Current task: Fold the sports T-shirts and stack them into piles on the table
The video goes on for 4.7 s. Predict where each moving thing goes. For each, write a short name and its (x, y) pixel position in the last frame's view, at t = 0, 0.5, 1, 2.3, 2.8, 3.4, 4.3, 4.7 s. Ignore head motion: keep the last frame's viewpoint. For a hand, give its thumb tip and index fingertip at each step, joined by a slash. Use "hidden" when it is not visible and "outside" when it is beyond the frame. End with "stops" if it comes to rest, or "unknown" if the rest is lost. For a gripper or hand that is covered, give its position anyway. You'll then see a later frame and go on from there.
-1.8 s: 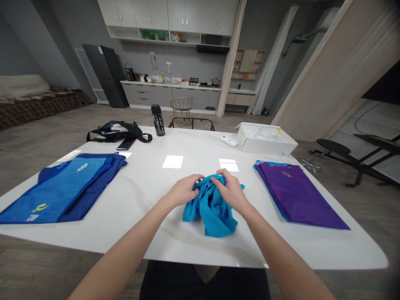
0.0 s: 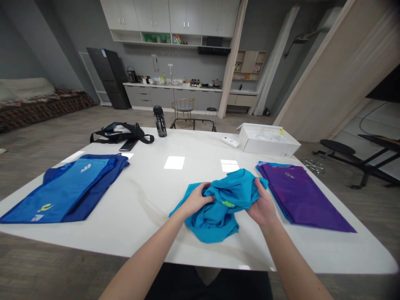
turquoise sports T-shirt: (220, 204) (222, 209) (217, 210) (210, 198) hidden (203, 270) (196, 177) (196, 176)
left hand: (214, 197)/(212, 185) (221, 226)/(223, 226) (213, 220)/(210, 204) (178, 165)/(170, 170) (115, 116)/(103, 138) (166, 68)/(153, 82) (183, 144)/(182, 143) (172, 148)/(172, 145)
right hand: (253, 176)/(235, 177) (257, 199)/(259, 189) (233, 207)/(229, 204) (249, 170)/(252, 177) (354, 153)/(329, 177) (265, 80)/(268, 84) (211, 145)/(212, 145) (223, 152)/(227, 151)

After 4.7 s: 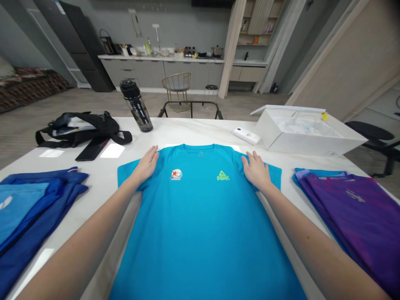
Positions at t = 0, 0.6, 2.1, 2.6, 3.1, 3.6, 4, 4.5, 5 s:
left hand: (159, 154)/(160, 147) (160, 161)/(159, 151) (189, 180)/(186, 168) (186, 197)/(182, 181) (181, 222)/(179, 202) (166, 261)/(164, 229) outside/(165, 269) outside/(183, 290) outside/(193, 298)
right hand: (242, 157)/(245, 152) (241, 162)/(246, 153) (215, 175)/(220, 164) (226, 187)/(229, 175) (244, 204)/(245, 189) (249, 220)/(250, 198) (260, 298)/(258, 253) outside/(248, 287) outside/(242, 295)

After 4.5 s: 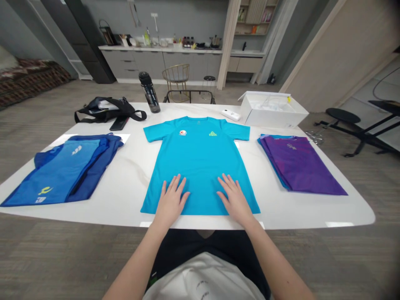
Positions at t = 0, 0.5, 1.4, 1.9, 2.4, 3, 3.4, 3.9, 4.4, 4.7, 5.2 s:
turquoise sports T-shirt: (198, 158) (198, 158) (198, 158) (198, 158) (198, 158) (198, 158) (198, 158) (200, 165) stops
left hand: (187, 193)/(185, 179) (192, 196)/(190, 183) (192, 198)/(192, 183) (194, 197)/(193, 182) (187, 193)/(186, 180) (179, 194)/(176, 180) (180, 201)/(177, 185) (177, 203)/(177, 186) (180, 202)/(178, 185) (184, 198)/(181, 182) (184, 198)/(181, 182)
right hand: (218, 192)/(217, 179) (213, 195)/(214, 183) (213, 197)/(215, 181) (214, 198)/(216, 182) (220, 194)/(223, 179) (227, 193)/(229, 178) (229, 200)/(231, 184) (230, 206)/(231, 188) (227, 202)/(228, 185) stops

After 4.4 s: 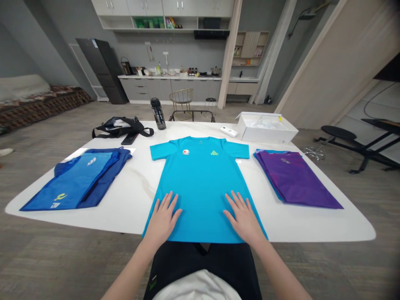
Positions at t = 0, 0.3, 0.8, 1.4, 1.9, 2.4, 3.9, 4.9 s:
left hand: (180, 212)/(179, 196) (184, 208)/(182, 193) (184, 208)/(182, 193) (178, 166)/(176, 159) (192, 153)/(190, 149) (174, 146)/(172, 143) (182, 144)/(180, 140) (214, 154)/(217, 152)
right hand: (225, 213)/(226, 196) (223, 212)/(225, 196) (223, 212)/(225, 196) (227, 172)/(229, 164) (211, 154)/(214, 150) (229, 146)/(233, 144) (226, 143)/(232, 141) (245, 144)/(246, 143)

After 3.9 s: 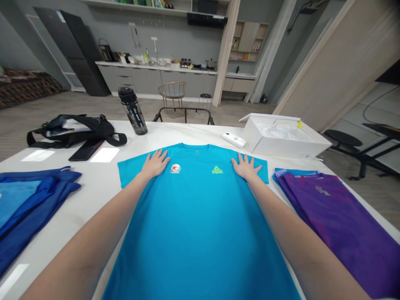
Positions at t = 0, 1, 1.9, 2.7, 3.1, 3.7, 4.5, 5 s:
turquoise sports T-shirt: (197, 207) (200, 209) (199, 208) (193, 205) (190, 205) (188, 205) (191, 221) (190, 225)
left hand: (169, 158)/(167, 151) (219, 180)/(223, 174) (250, 154)/(245, 150) (194, 148)/(194, 152) (182, 157)/(184, 160) (176, 160)/(176, 163) (205, 194)/(210, 185) (205, 194)/(206, 186)
right hand: (233, 157)/(240, 153) (260, 159)/(259, 156) (235, 140)/(237, 146) (213, 147)/(213, 147) (211, 147)/(210, 147) (213, 146)/(210, 144) (213, 185)/(212, 178) (241, 271)/(245, 256)

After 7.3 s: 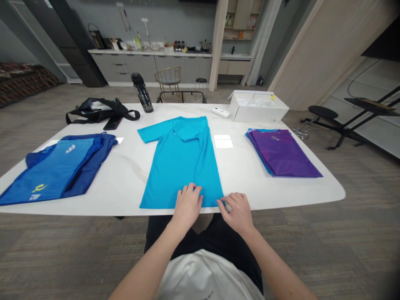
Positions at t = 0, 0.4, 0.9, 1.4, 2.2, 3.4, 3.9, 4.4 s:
turquoise sports T-shirt: (184, 157) (186, 159) (185, 162) (182, 163) (183, 163) (185, 165) (181, 157) (183, 156)
left hand: (200, 195)/(202, 188) (191, 151)/(194, 149) (182, 126)/(177, 126) (178, 119)/(176, 119) (175, 123)/(174, 118) (146, 129)/(142, 124) (155, 117)/(152, 117) (179, 127)/(179, 114)
right hand: (220, 200)/(220, 202) (202, 149)/(200, 145) (203, 145)/(202, 139) (201, 146)/(200, 140) (198, 149)/(199, 141) (171, 136)/(171, 137) (153, 122)/(157, 122) (177, 109)/(176, 110)

